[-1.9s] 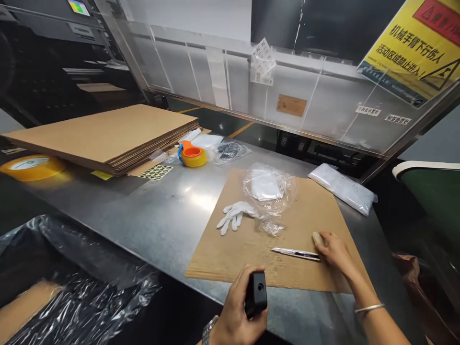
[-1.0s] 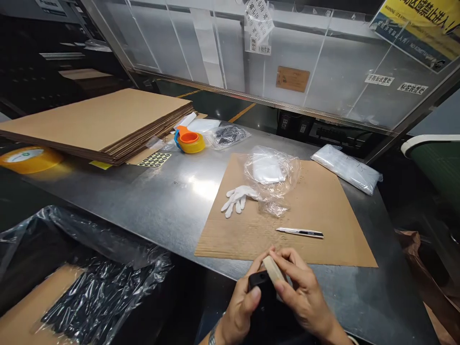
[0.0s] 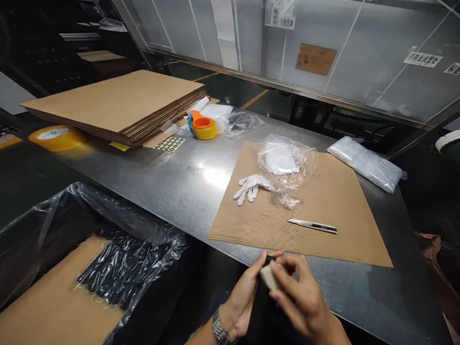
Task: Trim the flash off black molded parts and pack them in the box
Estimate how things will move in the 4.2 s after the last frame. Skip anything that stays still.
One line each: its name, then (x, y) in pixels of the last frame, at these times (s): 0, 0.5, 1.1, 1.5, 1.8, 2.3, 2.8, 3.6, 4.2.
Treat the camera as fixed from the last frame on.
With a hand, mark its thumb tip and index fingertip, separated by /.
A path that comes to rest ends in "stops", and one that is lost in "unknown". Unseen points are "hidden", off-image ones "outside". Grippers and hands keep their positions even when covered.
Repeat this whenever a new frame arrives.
black molded plastic housing: (262, 297) (263, 293) (254, 279) (264, 277) (260, 289) (270, 291) (259, 288) (248, 270) (252, 295)
beige wedge-shaped sponge: (270, 278) (270, 288) (260, 323) (315, 249) (322, 247) (332, 243) stops
silver utility knife: (313, 226) (313, 226) (313, 226) (313, 226) (313, 226) (313, 226) (313, 225) (299, 253) (291, 248)
left hand: (269, 252)/(283, 256) (267, 248)/(270, 246) (252, 240)/(262, 245) (261, 245)/(266, 245) (271, 263)/(268, 247) (274, 279)/(279, 255) (257, 248)/(272, 243) (243, 237)/(263, 242) (252, 247)/(272, 245)
right hand: (278, 292)/(270, 265) (275, 302)/(264, 278) (269, 333)/(261, 299) (314, 256)/(314, 238) (317, 246)/(314, 232) (282, 269)/(275, 257) (302, 228)/(298, 224) (294, 263)/(291, 264) (273, 249)/(270, 247)

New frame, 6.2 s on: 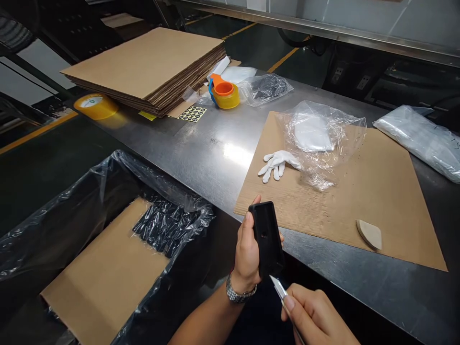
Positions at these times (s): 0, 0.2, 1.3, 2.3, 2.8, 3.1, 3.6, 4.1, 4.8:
black molded plastic housing: (267, 239) (267, 239) (264, 239) (250, 237) (248, 238) (251, 238) (259, 238) (263, 241) (264, 244)
silver utility knife: hidden (284, 296) (282, 294) hidden hidden hidden (301, 271) (296, 283) (297, 283)
left hand: (250, 212)/(256, 198) (249, 213)/(255, 198) (242, 218)/(249, 199) (222, 226)/(227, 202) (219, 229)/(221, 204) (223, 228)/(228, 203) (241, 214)/(249, 201) (247, 213)/(254, 198) (247, 217)/(252, 200)

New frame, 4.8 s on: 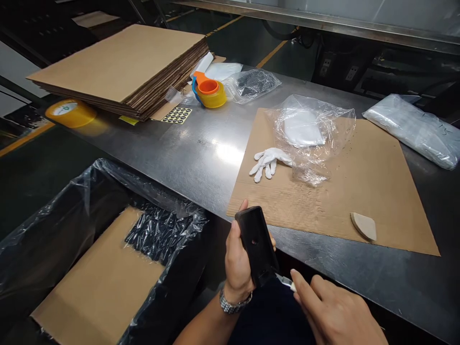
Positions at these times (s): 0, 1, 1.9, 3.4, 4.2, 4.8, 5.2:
black molded plastic housing: (257, 246) (262, 245) (265, 246) (281, 254) (289, 282) (286, 277) (288, 278)
silver utility knife: (291, 285) (293, 282) (292, 280) (335, 213) stops
left hand: (236, 220)/(243, 201) (250, 215)/(257, 204) (253, 215)/(259, 205) (279, 226)/(292, 221) (281, 237)/(309, 275) (279, 235)/(287, 229) (280, 240)/(285, 227)
right hand: (304, 296)/(294, 273) (306, 288)/(308, 303) (302, 287)/(304, 300) (269, 294)/(263, 286) (298, 235)/(291, 240) (312, 228)/(305, 232) (298, 243)/(296, 242)

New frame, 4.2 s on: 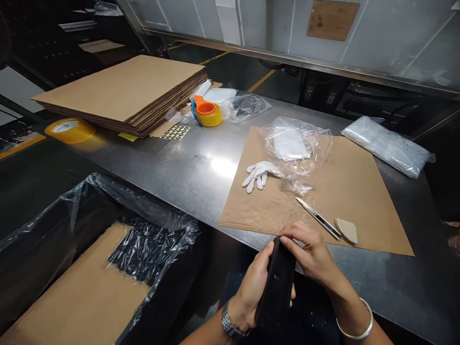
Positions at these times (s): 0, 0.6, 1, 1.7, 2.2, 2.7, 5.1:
black molded plastic housing: (277, 283) (274, 281) (275, 282) (277, 284) (272, 273) (276, 276) (285, 217)
left hand: (271, 242)/(295, 276) (267, 240)/(277, 235) (268, 244)/(274, 233) (269, 244)/(275, 233) (265, 235)/(274, 228) (271, 238)/(294, 249) (267, 187)/(270, 178)
right hand: (284, 237)/(277, 243) (297, 231)/(292, 237) (285, 247)/(284, 246) (284, 245)/(288, 259) (277, 288)/(276, 248) (300, 236)/(293, 240) (294, 141)/(293, 139)

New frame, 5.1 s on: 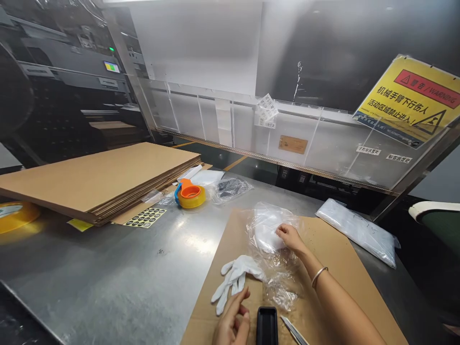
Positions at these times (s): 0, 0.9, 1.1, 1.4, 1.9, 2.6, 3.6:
black molded plastic housing: (267, 328) (267, 328) (267, 328) (267, 328) (267, 328) outside outside
small clear plastic bag: (270, 231) (269, 327) (269, 293) (267, 314) (260, 317) outside (240, 339)
left hand: (243, 309)/(248, 288) (273, 282)/(264, 298) (263, 289)/(258, 301) (269, 326)/(268, 343) (237, 334)/(249, 323) outside outside
right hand: (274, 230)/(273, 225) (286, 302)/(288, 315) (278, 312)/(295, 321) (262, 342)/outside (256, 343)/outside outside outside

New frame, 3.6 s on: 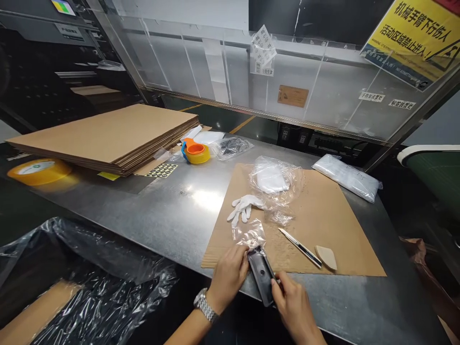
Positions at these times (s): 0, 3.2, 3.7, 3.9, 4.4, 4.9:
black molded plastic housing: hidden outside (420, 199) (320, 265) (267, 283) (261, 296)
right hand: (273, 280)/(272, 289) outside (436, 214)/(426, 196) (364, 283)/(329, 255) (306, 265)/(299, 257) (293, 252)/(288, 245)

